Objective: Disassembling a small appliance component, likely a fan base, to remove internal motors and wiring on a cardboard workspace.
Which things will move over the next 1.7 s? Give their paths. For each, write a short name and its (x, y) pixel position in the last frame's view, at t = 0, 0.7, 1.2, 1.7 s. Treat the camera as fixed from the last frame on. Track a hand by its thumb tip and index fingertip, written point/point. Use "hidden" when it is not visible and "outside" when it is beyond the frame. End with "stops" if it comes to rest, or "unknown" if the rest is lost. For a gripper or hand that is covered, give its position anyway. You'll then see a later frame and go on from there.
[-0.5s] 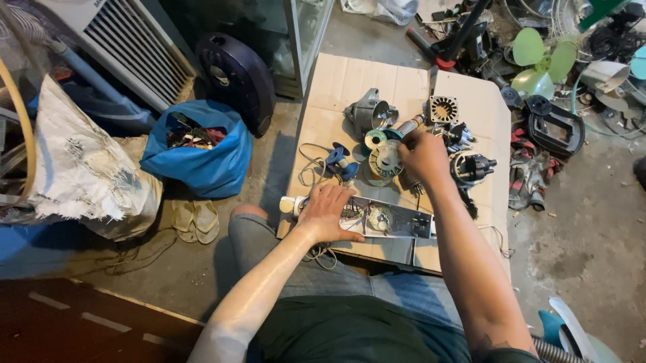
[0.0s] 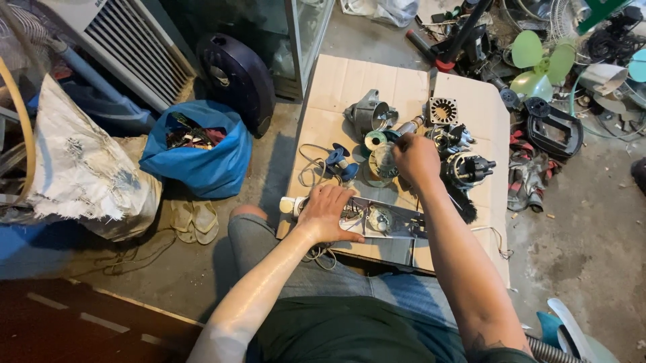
small metal part: (396, 148) (389, 188) (384, 217) (380, 219)
right hand: (395, 148)/(398, 146) (406, 216)/(403, 213) (389, 229)/(388, 226) (382, 232)/(390, 226)

